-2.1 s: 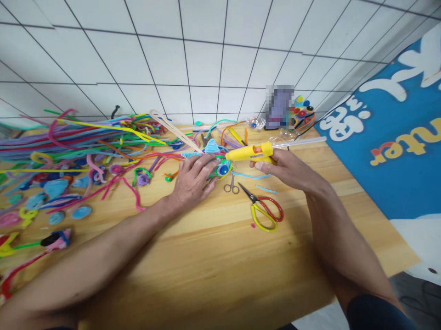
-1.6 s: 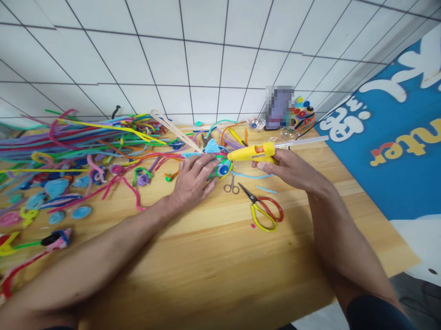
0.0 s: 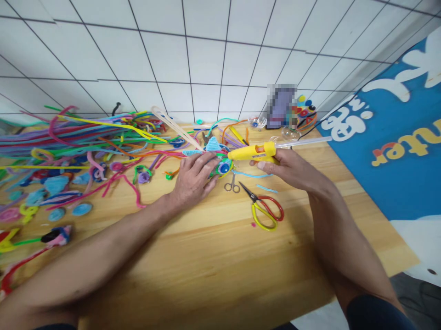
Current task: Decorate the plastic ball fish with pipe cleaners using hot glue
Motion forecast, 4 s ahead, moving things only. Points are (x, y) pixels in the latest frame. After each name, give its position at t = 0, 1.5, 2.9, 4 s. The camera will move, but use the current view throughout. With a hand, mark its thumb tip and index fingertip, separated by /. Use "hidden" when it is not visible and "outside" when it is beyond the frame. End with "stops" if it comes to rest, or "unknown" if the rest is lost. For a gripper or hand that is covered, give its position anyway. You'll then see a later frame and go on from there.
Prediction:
right hand: (254, 165)/(253, 166) (255, 165)/(261, 169) stops

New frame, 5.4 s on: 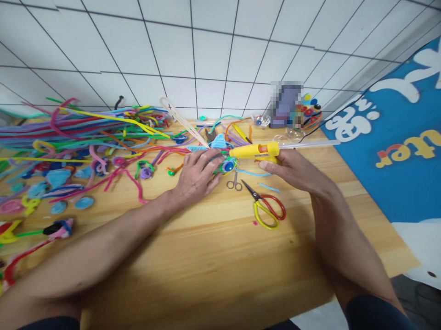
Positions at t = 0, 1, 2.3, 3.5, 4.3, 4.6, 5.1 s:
right hand: (257, 164)/(264, 169) (257, 164)/(261, 169) (258, 165)/(263, 170) (258, 165)/(268, 170) (259, 165)/(271, 170) (259, 164)/(273, 170) (258, 163)/(266, 167)

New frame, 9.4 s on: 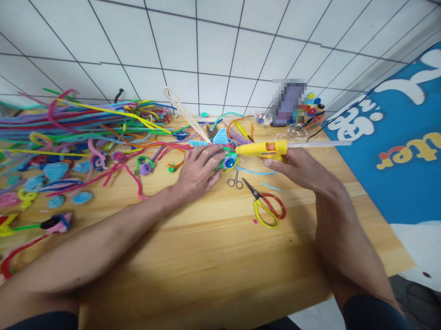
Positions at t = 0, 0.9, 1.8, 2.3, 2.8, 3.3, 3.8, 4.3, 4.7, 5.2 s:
right hand: (261, 161)/(266, 164) (258, 162)/(264, 165) (262, 161)/(274, 168) (262, 161)/(273, 168) (263, 161)/(272, 168) (262, 161)/(275, 168) (262, 161)/(274, 168) stops

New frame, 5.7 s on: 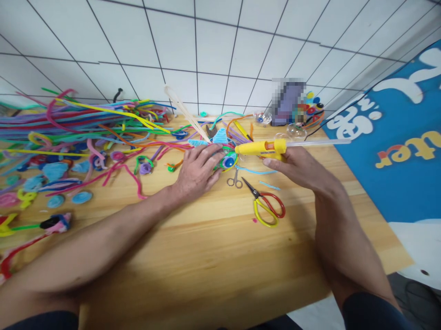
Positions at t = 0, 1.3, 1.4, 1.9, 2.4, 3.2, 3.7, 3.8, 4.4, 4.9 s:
yellow hot glue gun: (267, 148) (268, 148) (267, 148) (265, 148) (267, 147) (267, 148) (315, 148) (325, 162) (328, 169) (327, 174)
right hand: (262, 160)/(270, 166) (261, 160)/(266, 163) (260, 160)/(265, 164) (261, 160)/(267, 166) (261, 159)/(267, 166) (260, 160)/(269, 167) (300, 161)/(302, 167) (311, 168)/(309, 171) (320, 178)/(329, 178) (231, 161)/(230, 156)

